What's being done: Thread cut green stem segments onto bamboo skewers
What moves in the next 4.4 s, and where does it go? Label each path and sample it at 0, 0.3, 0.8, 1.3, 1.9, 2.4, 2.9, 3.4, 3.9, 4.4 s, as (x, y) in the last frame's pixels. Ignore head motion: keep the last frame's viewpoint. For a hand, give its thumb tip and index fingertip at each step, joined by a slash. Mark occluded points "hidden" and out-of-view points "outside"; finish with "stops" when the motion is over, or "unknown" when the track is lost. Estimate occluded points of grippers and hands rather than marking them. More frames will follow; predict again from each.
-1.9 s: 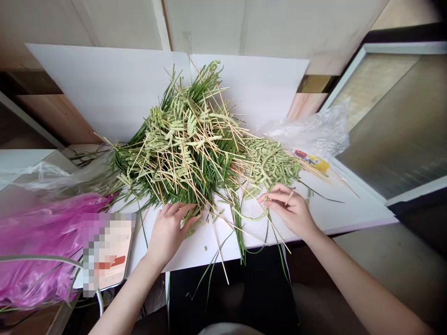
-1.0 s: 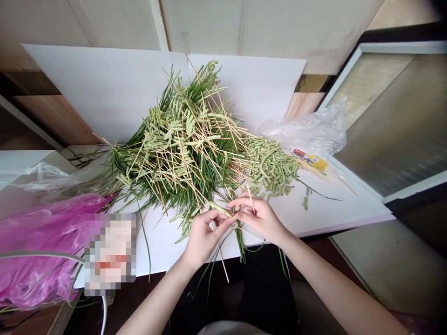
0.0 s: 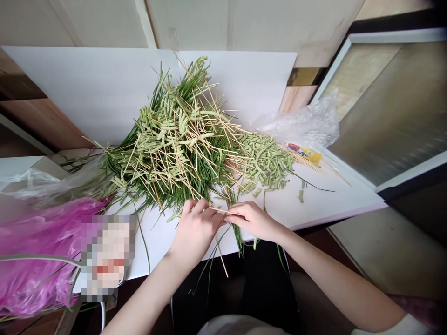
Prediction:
bamboo skewer: (227, 213) (239, 275) (272, 224) (229, 206) (231, 208) (230, 213) (251, 296) (228, 215) (217, 207) (248, 241)
long curved green stem segment: hidden hidden hidden hidden hidden hidden hidden (192, 223) (183, 228) (210, 224)
green stem segment: hidden hidden (190, 223) (204, 222) (223, 220) (227, 240) (233, 268) hidden hidden hidden
left hand: (225, 219)/(219, 223) (232, 244)/(229, 251) (196, 228)/(194, 223) (228, 228)/(227, 216) (225, 222)/(224, 217) (224, 222)/(220, 225) (234, 260)/(225, 289) (200, 221)/(200, 214) (197, 221)/(198, 218) (213, 226)/(213, 226)
right hand: (225, 218)/(225, 226) (230, 239)/(230, 248) (254, 210)/(251, 211) (218, 220)/(213, 214) (225, 217)/(230, 227) (226, 220)/(228, 232) (246, 253)/(245, 255) (233, 212)/(230, 215) (218, 211)/(213, 209) (258, 252)/(249, 258)

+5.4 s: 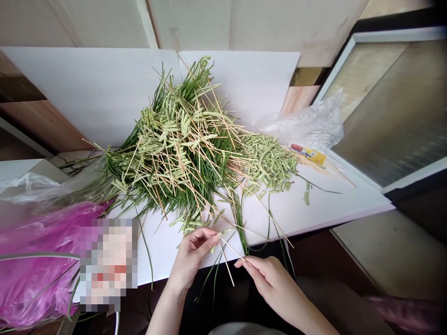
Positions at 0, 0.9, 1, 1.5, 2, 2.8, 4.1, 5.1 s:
bamboo skewer: (237, 254) (243, 253) (243, 254) (243, 255) (235, 257) (243, 262) (244, 255) (235, 259)
long curved green stem segment: (217, 241) (229, 239) (229, 240) (230, 240) (208, 233) (216, 241) (243, 255) (234, 262)
green stem segment: hidden hidden hidden hidden hidden hidden (194, 224) (207, 224)
left hand: (220, 236)/(219, 240) (231, 238)/(227, 242) (232, 239)/(228, 243) (229, 237)/(225, 240) (208, 233)/(205, 237) (223, 242)/(217, 249) (191, 228)/(190, 229) (205, 229)/(202, 229)
right hand: (243, 260)/(234, 269) (249, 260)/(241, 273) (250, 260)/(242, 274) (249, 262)/(238, 269) (257, 271)/(254, 289) (267, 279)/(252, 277) (265, 273)/(255, 284) (258, 276)/(249, 288)

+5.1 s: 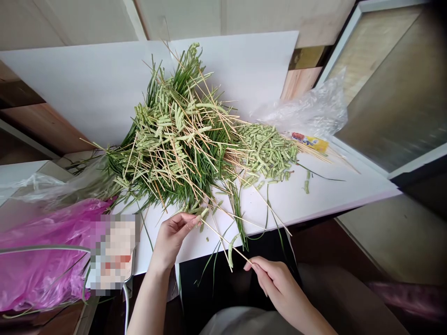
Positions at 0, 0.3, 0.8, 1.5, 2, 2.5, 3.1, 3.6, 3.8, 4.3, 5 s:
bamboo skewer: (233, 248) (233, 247) (235, 248) (245, 241) (240, 242) (237, 245) (237, 245) (239, 243) (242, 240) (239, 242) (234, 244)
long curved green stem segment: (231, 250) (232, 251) (234, 250) (242, 246) (238, 249) (236, 251) (237, 251) (237, 249) (240, 246) (239, 247) (235, 251)
green stem segment: (203, 215) (203, 215) (210, 218) (235, 229) (231, 234) (228, 237) (229, 237) (231, 234) (233, 231) (230, 234) (225, 239)
green stem segment: hidden hidden hidden (196, 212) (205, 213) (208, 213) (211, 216) (229, 228) (230, 228) (226, 232) (222, 237)
green stem segment: hidden hidden hidden hidden hidden hidden hidden hidden hidden (189, 221) (205, 215)
left hand: (200, 220)/(198, 220) (202, 222)/(199, 221) (209, 226)/(205, 227) (203, 224)/(203, 221) (204, 220)/(203, 217) (206, 221)/(206, 219) (210, 223)/(209, 222) (226, 233)/(226, 234) (208, 228)/(209, 225) (193, 221)/(191, 218) (204, 220)/(205, 218)
right hand: (254, 263)/(246, 274) (254, 263)/(246, 275) (255, 263)/(248, 276) (263, 258)/(254, 270) (260, 260)/(253, 272) (258, 262)/(252, 274) (258, 261)/(252, 274) (258, 261)/(252, 272) (260, 259)/(253, 269) (260, 260)/(253, 271) (257, 262)/(251, 275)

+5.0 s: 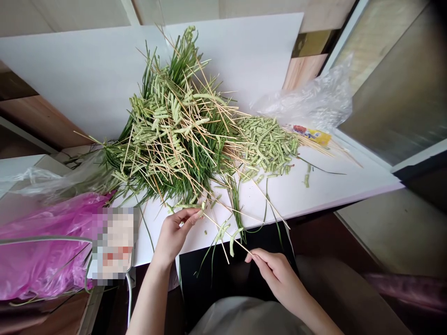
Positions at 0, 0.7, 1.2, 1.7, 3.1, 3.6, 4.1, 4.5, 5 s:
green stem segment: (223, 233) (224, 233) (226, 233) (228, 228) (224, 231) (225, 231) (231, 224) (229, 226) (220, 234)
green stem segment: (219, 231) (222, 230) (222, 232) (225, 225) (221, 228) (222, 228) (228, 220) (225, 223) (216, 231)
green stem segment: (203, 208) (206, 211) (210, 214) (222, 222) (217, 226) (219, 225) (225, 217) (222, 220) (213, 228)
green stem segment: hidden hidden hidden (185, 207) (207, 212) (211, 211) (222, 214) (219, 217) (210, 225)
green stem segment: hidden hidden hidden hidden hidden hidden (172, 209) (175, 207) (202, 211)
left hand: (201, 214)/(202, 212) (205, 218)/(203, 216) (210, 221)/(208, 221) (191, 207)/(193, 205) (207, 212)/(205, 215) (212, 214)/(210, 218) (176, 207)/(173, 208) (180, 208)/(174, 207) (200, 213)/(200, 214)

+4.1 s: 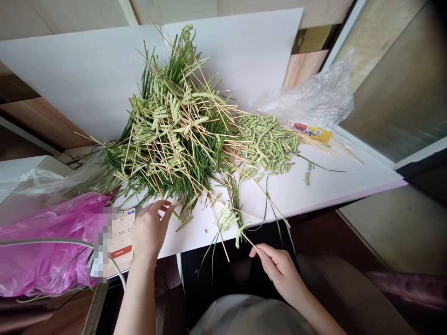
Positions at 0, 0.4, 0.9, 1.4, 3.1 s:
bamboo skewer: (239, 232) (237, 233) (227, 239) (229, 238) hidden
long curved green stem segment: (238, 237) (236, 238) (229, 245) (231, 244) hidden
green stem segment: (231, 222) (228, 224) (220, 232) (222, 232) hidden
green stem segment: (228, 219) (225, 222) (216, 230) (218, 229) hidden
green stem segment: (225, 215) (222, 218) (213, 227) (215, 226) hidden
green stem segment: (222, 212) (219, 215) (210, 223) (212, 222) hidden
green stem segment: (172, 207) (175, 206) (202, 209) (207, 210) hidden
left hand: (177, 205)/(174, 206) (180, 207)/(174, 206) (199, 212)/(200, 212) (206, 215)/(202, 217) (149, 216)/(158, 220)
right hand: (258, 249)/(252, 260) (256, 251)/(250, 263) (250, 255)/(245, 269) (250, 255)/(246, 268) (281, 159)/(271, 160)

